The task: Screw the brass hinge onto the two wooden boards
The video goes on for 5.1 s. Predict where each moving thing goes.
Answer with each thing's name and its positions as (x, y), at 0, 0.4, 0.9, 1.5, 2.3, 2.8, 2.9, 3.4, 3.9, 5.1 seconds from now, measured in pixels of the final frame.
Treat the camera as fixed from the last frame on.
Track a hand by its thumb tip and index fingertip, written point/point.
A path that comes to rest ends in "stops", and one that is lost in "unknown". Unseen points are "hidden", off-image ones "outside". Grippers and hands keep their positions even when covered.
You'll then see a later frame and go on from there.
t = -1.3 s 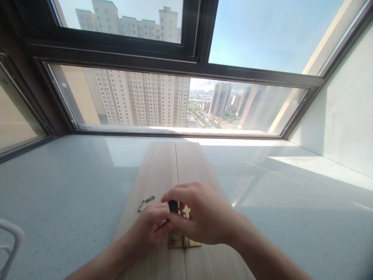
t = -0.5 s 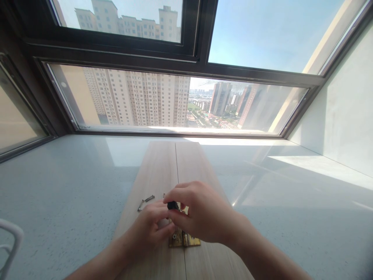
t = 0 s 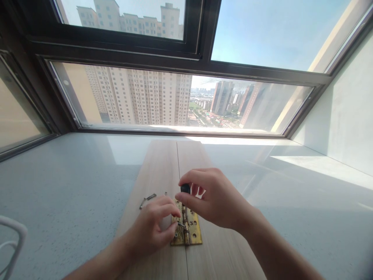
small black-handled screwdriver: (185, 191) (186, 191) (184, 192) (181, 195) (179, 194) (179, 196) (178, 197) (179, 196) (182, 198) (178, 199)
silver screw: (181, 225) (184, 229) (178, 219) stops
left hand: (173, 221)/(179, 221) (179, 232)/(187, 229) (175, 217)/(178, 221) (175, 218)/(177, 222) (173, 218)/(174, 219) (173, 218)/(174, 221) (173, 218)/(174, 220) (173, 218)/(174, 221) (173, 218)/(175, 221) (177, 217)/(178, 224)
right hand: (180, 197)/(180, 194) (183, 195)/(183, 194) (180, 197)/(181, 195) (177, 200)/(178, 198) (175, 199)/(176, 197) (174, 202)/(179, 199) (174, 203)/(179, 200) (174, 201)/(179, 198) (177, 205)/(181, 201) (177, 205)/(178, 204)

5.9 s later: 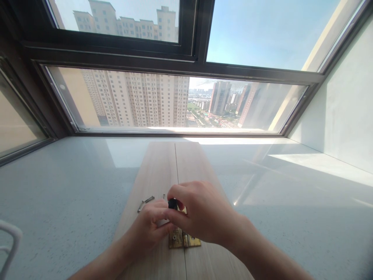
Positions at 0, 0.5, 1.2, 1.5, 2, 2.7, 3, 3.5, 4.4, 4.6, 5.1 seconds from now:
small black-handled screwdriver: (173, 205) (172, 207) (172, 205) (174, 206) (174, 205) (171, 207) (171, 208) (176, 200) (180, 194) (179, 195) (177, 197)
left hand: (176, 221)/(177, 229) (174, 220)/(174, 232) (175, 222)/(178, 228) (174, 221)/(173, 232) (175, 223)/(176, 230) (173, 222)/(169, 233) (173, 223)/(171, 234) (167, 217)/(168, 224) (171, 221)/(175, 225) (172, 221)/(174, 226) (171, 221)/(172, 224)
right hand: (166, 213)/(177, 211) (169, 218)/(163, 213) (169, 213)/(168, 209) (168, 220)/(168, 208) (166, 217)/(173, 211) (167, 221)/(170, 213) (173, 218)/(163, 213) (171, 210)/(172, 206) (175, 202)/(177, 197) (174, 203)/(176, 199) (172, 205)/(175, 202)

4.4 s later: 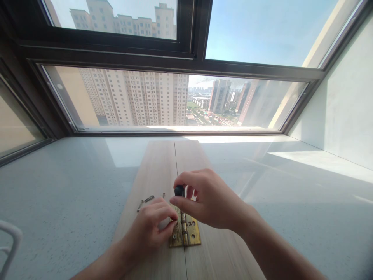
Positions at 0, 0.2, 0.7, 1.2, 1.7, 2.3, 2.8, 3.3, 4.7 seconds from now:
small black-handled screwdriver: (180, 193) (179, 194) (177, 196) (174, 198) (172, 201) (176, 204) (173, 205) (174, 208) (172, 210)
left hand: (172, 220)/(176, 224) (172, 220)/(174, 224) (171, 220)/(173, 222) (170, 219)/(173, 219) (171, 220)/(171, 221) (172, 220)/(174, 226) (172, 220)/(172, 228) (171, 222)/(170, 231) (168, 223)/(173, 228)
right hand: (175, 201)/(177, 196) (174, 202)/(176, 197) (172, 204)/(175, 201) (170, 208)/(172, 204) (170, 212)/(171, 206) (169, 215)/(164, 200) (165, 219)/(172, 207) (167, 219)/(179, 211) (166, 220)/(172, 215)

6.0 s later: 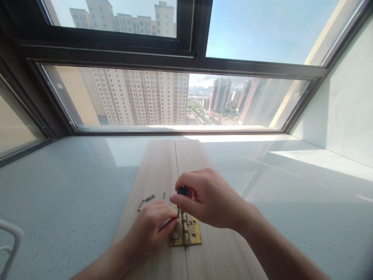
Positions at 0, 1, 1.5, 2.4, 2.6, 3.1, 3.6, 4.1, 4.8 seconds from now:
small black-handled screwdriver: (182, 194) (197, 184) (196, 185) (185, 196) (183, 198) (176, 202) (175, 203) stops
right hand: (175, 198)/(179, 198) (194, 182)/(200, 187) (193, 183)/(198, 189) (184, 193)/(190, 199) (182, 198)/(187, 203) (170, 205)/(186, 203) (169, 211)/(171, 211) (167, 218)/(164, 208) (174, 211)/(167, 211)

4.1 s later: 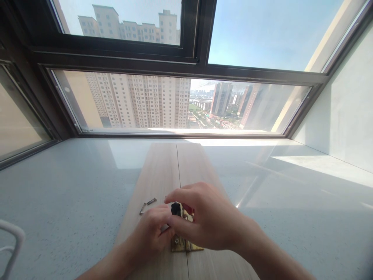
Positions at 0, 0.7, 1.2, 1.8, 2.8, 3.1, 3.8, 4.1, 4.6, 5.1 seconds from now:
right hand: (169, 221)/(166, 211) (176, 215)/(169, 215) (169, 217)/(166, 202) (166, 223)/(167, 208) (168, 220)/(180, 214) (171, 217)/(165, 205) (165, 224)/(162, 210) (169, 219)/(172, 215) (171, 221)/(167, 218) (167, 226)/(162, 213)

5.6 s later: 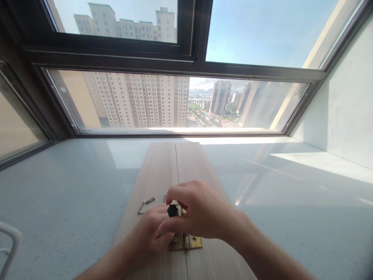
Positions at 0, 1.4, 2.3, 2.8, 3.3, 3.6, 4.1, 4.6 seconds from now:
right hand: (162, 229)/(167, 211) (170, 227)/(163, 217) (163, 231)/(172, 216) (167, 228)/(167, 217) (169, 229)/(168, 221) (164, 236)/(162, 214) (162, 238)/(167, 214) (162, 235)/(170, 215)

